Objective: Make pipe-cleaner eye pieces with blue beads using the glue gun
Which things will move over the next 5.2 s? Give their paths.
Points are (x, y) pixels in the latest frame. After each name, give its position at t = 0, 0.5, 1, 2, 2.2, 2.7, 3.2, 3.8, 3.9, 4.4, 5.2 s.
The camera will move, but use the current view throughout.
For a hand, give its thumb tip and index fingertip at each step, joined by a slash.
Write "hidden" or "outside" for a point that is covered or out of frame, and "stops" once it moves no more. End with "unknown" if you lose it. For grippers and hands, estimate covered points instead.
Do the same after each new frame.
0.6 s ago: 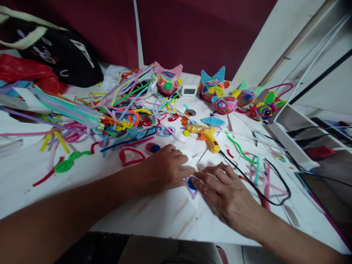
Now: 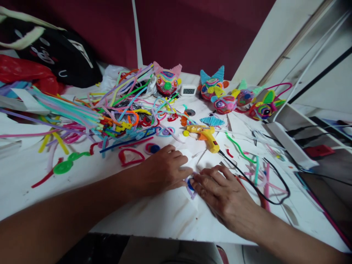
yellow hot glue gun: (207, 136) (207, 136) (207, 133) (235, 132) (241, 140) (237, 126) (239, 135) (242, 135) (241, 136) (242, 138) (245, 140)
left hand: (187, 182)/(189, 173) (188, 182)/(186, 173) (193, 192)/(194, 191) (191, 173)/(191, 172) (186, 169)/(188, 172) (188, 167)/(189, 169) (191, 168)/(191, 171) (183, 174)/(187, 171) (181, 176)/(187, 174) (181, 168)/(186, 170) (186, 176)/(187, 177)
right hand: (201, 195)/(190, 185) (233, 163)/(223, 155) (208, 138)/(210, 139) (237, 145)/(243, 143) (243, 153)/(247, 152) (233, 142)/(242, 143) (232, 150)/(242, 148) (235, 152)/(245, 151) (235, 152)/(245, 151) (237, 155)/(246, 153) (243, 158)/(241, 152)

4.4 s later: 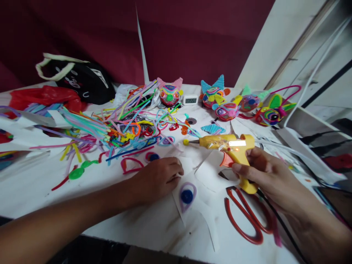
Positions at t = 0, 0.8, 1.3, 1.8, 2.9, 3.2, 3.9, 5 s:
yellow hot glue gun: (233, 148) (236, 151) (228, 155) (231, 171) (227, 180) (229, 181) (236, 184) (230, 181)
left hand: (177, 178)/(182, 179) (183, 185)/(184, 188) stops
right hand: (230, 166)/(243, 163) (236, 169)/(238, 163) (229, 173)/(230, 171) (236, 190)/(235, 188) (235, 204)/(225, 192) (236, 206)/(230, 197) (243, 206)/(238, 192) (237, 209)/(231, 195)

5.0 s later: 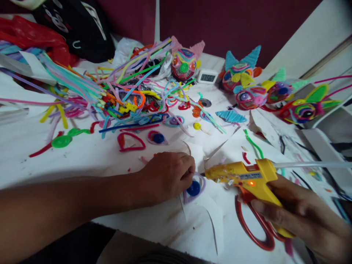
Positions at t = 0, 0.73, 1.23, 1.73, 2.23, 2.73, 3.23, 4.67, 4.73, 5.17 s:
yellow hot glue gun: (251, 180) (258, 184) (263, 173) (267, 162) (250, 157) (236, 156) (239, 159) stops
left hand: (188, 174)/(188, 178) (188, 175)/(188, 178) (187, 175)/(188, 177) (186, 175)/(193, 174) (188, 173)/(194, 177) (189, 173)/(193, 177) (190, 175)/(193, 177) (187, 196)/(197, 187) stops
right hand: (253, 212)/(243, 194) (261, 210)/(249, 188) unknown

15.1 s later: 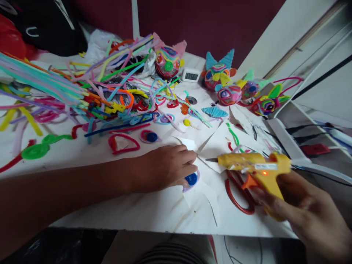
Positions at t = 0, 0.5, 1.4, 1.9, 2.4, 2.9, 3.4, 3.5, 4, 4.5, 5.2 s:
yellow hot glue gun: (261, 169) (228, 150) (230, 153) stops
left hand: (189, 184)/(193, 172) (189, 185)/(191, 173) (189, 184)/(193, 172) (187, 185)/(186, 174) (190, 184)/(185, 175) (190, 185)/(185, 174) (189, 184)/(189, 172) (188, 184)/(190, 172) (190, 178)/(194, 173) (180, 207)/(191, 190) (180, 207)/(190, 191)
right hand: (256, 191)/(266, 192) (238, 171)/(238, 161) (207, 196)/(198, 178) (207, 198)/(198, 180) (201, 198)/(191, 179) (198, 195)/(190, 179) (195, 196)/(186, 182) (195, 196)/(186, 181) (195, 194)/(186, 180) (195, 196)/(186, 180) (207, 201)/(194, 188)

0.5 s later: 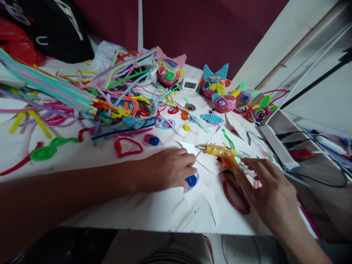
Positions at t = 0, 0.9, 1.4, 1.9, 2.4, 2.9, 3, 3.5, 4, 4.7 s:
left hand: (189, 186)/(191, 176) (189, 185)/(193, 174) (187, 187)/(186, 176) (190, 185)/(186, 177) (190, 186)/(186, 176) (189, 185)/(189, 175) (189, 186)/(190, 174) (190, 179)/(194, 174) (182, 206)/(192, 190) (182, 207)/(190, 191)
right hand: (234, 173)/(234, 164) (206, 197)/(197, 180) (207, 198)/(198, 181) (200, 199)/(191, 181) (198, 196)/(190, 181) (196, 196)/(187, 183) (195, 196)/(187, 183) (195, 195)/(186, 182) (195, 197)/(187, 182) (207, 201)/(195, 188)

